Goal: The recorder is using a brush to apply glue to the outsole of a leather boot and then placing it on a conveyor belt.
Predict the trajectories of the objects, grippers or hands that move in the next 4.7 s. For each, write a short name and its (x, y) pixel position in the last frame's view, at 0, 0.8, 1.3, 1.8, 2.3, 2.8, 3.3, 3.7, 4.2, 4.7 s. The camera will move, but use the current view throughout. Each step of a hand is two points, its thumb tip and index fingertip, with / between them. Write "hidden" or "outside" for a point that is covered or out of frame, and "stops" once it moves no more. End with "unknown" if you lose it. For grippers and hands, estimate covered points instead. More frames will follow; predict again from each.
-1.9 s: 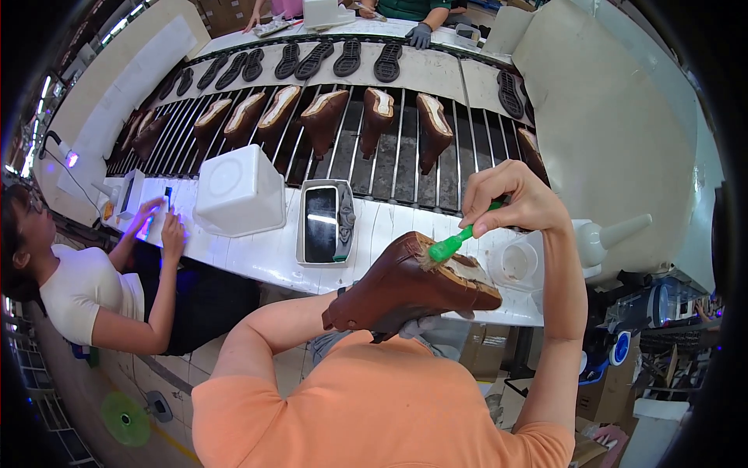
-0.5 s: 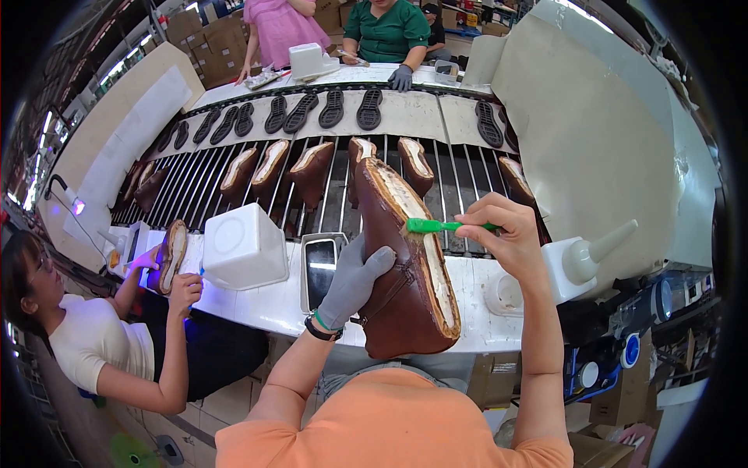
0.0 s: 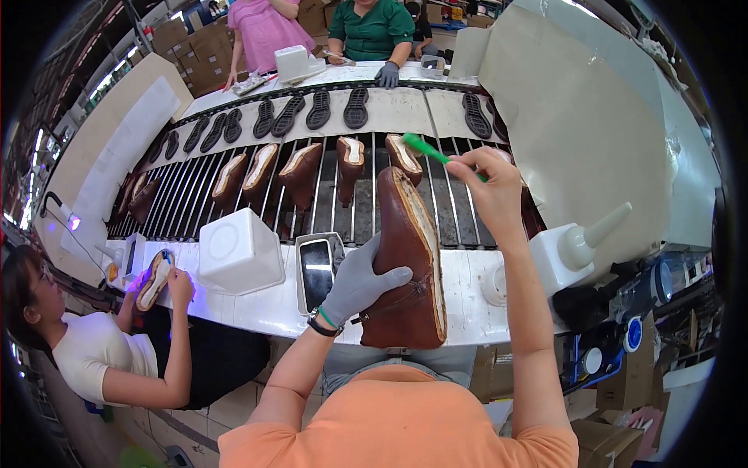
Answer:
green glue brush: (435, 154) (470, 306) (487, 303) (483, 304) (453, 236) (444, 238) stops
brown leather boot: (406, 263) (401, 278) (462, 193) (457, 175) stops
left hand: (408, 271)/(397, 234) (402, 321)/(392, 268) (472, 203)/(458, 181) (476, 236)/(449, 211) (432, 282)/(430, 286) (429, 264)/(430, 267) (431, 262)/(428, 268) (435, 260)/(429, 267) (434, 257)/(431, 266) (435, 254)/(434, 263)
right hand: (457, 170)/(459, 170) (471, 319)/(467, 326) (485, 317)/(478, 327) (482, 318)/(478, 324) (444, 253)/(443, 264) (431, 245)/(434, 260) (436, 243)/(437, 260) stops

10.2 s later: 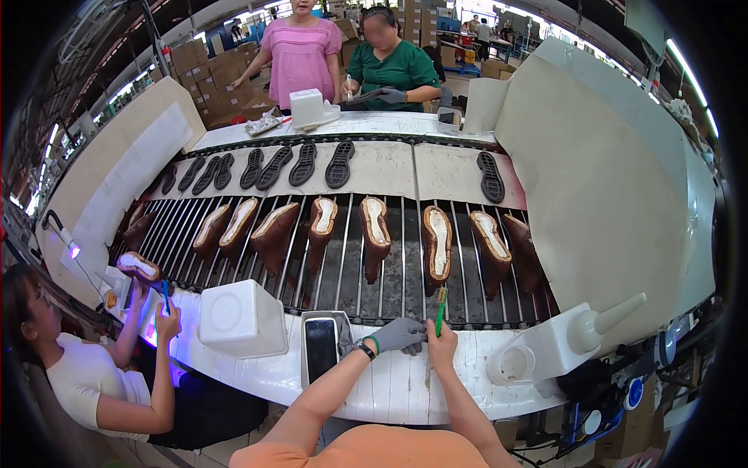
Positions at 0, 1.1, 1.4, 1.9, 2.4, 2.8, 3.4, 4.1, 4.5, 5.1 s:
green glue brush: (441, 314) (450, 312) (451, 313) (456, 312) (455, 313) (459, 313) (464, 313) (466, 312) (468, 312) (478, 318)
left hand: (425, 334)/(423, 341) (437, 332)/(430, 339) (439, 334)/(431, 340) (442, 333)/(434, 340) (443, 334)/(437, 338) (444, 333)/(437, 339) (439, 330)/(438, 329) (537, 365)/(526, 364) (315, 247)/(317, 231) (239, 240)/(222, 222)
right hand: (429, 320)/(432, 331) (437, 319)/(440, 333) (438, 319)/(441, 334) (441, 318)/(443, 333) (447, 319)/(446, 334) unknown

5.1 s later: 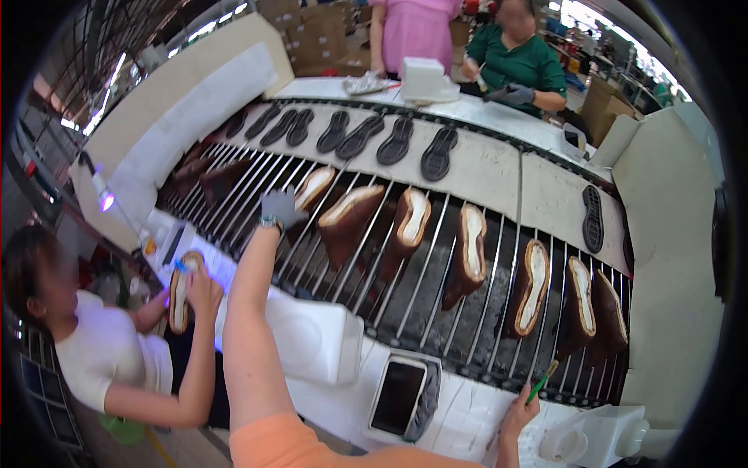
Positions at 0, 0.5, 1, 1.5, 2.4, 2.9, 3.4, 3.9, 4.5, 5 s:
green glue brush: (540, 384) (535, 384) (541, 377) (549, 390) (486, 405) (492, 401) (492, 398) (488, 402) (497, 398) (509, 399)
brown leather boot: (311, 193) (303, 197) (263, 193) (460, 441) (499, 421) (507, 410) (501, 405) (497, 406) (502, 405) (507, 407)
left hand: (305, 217)/(288, 191) (296, 225)/(283, 203) (276, 196)/(256, 167) (402, 452)/(361, 410) (524, 444)/(527, 438) (483, 394)/(485, 388) (506, 422)/(511, 416) (504, 423)/(512, 417) (504, 430)/(512, 425) (514, 432)/(520, 427)
right hand: (528, 384)/(518, 401) (524, 385)/(516, 399) (530, 383)/(525, 383) (545, 408)/(546, 397) (468, 421)/(455, 422) (480, 408)/(467, 412) (478, 411)/(465, 413) (473, 413)/(459, 417) (481, 411)/(468, 413) (494, 412)/(481, 412)

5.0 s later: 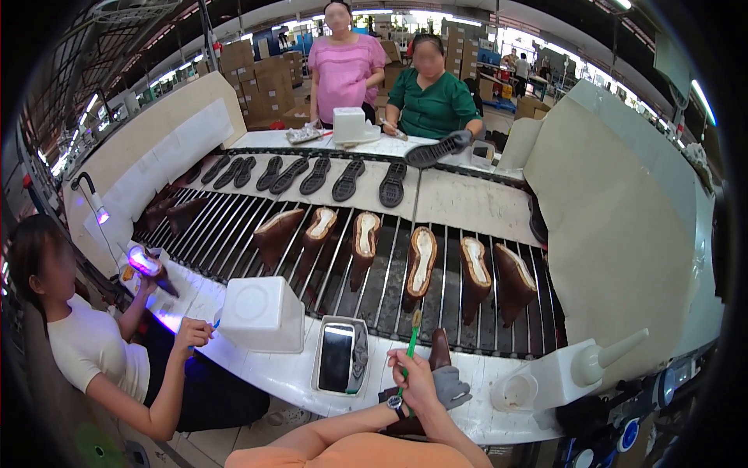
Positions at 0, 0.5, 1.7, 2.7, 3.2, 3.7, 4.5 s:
green glue brush: (413, 340) (398, 349) (518, 367) (525, 398) (526, 398) (523, 402) (441, 422)
brown leather boot: (436, 372) (435, 373) (432, 386) (400, 393) (403, 391) (404, 394) (432, 401)
left hand: (451, 396)/(457, 391) (461, 391)/(465, 386) (451, 376)/(424, 367) (414, 405)/(402, 379) (423, 409)/(412, 377) (386, 393)/(409, 378) (405, 400)/(427, 386)
right hand: (401, 353)/(390, 354) (389, 365)/(378, 365) (517, 382)/(505, 371) (529, 411)/(534, 411) (529, 413)/(532, 415) (527, 411)/(526, 410) (448, 429)/(451, 424)

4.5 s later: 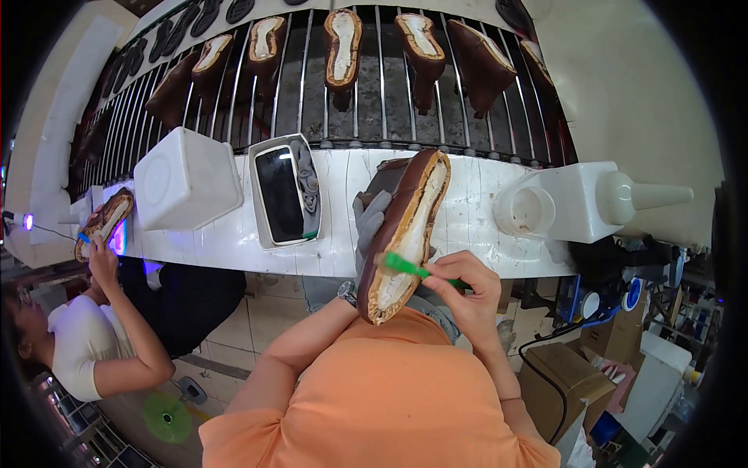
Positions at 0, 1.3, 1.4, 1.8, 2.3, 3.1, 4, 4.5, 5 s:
green glue brush: (416, 270) (464, 165) (462, 170) (444, 223) (433, 268) (446, 199) (477, 150) (525, 212) (528, 221)
brown leather boot: (401, 234) (405, 231) (405, 232) (407, 232) (411, 234) (423, 208) (429, 184) (391, 163) (383, 192)
left hand: (361, 241)/(391, 211) (425, 254)/(387, 218) (422, 255)/(384, 212) (417, 255)/(397, 203) (432, 247)/(419, 191) (418, 255)/(446, 191) (410, 227)/(438, 180) (390, 212)/(394, 160) (371, 163)/(398, 164)
right hand: (428, 282)/(432, 273) (474, 187)/(477, 189) (474, 190)/(476, 192) (458, 245)/(458, 245) (445, 281)/(450, 273) (479, 209)/(489, 201) (499, 158)/(506, 144) (532, 230)/(539, 223) (535, 240)/(539, 241)

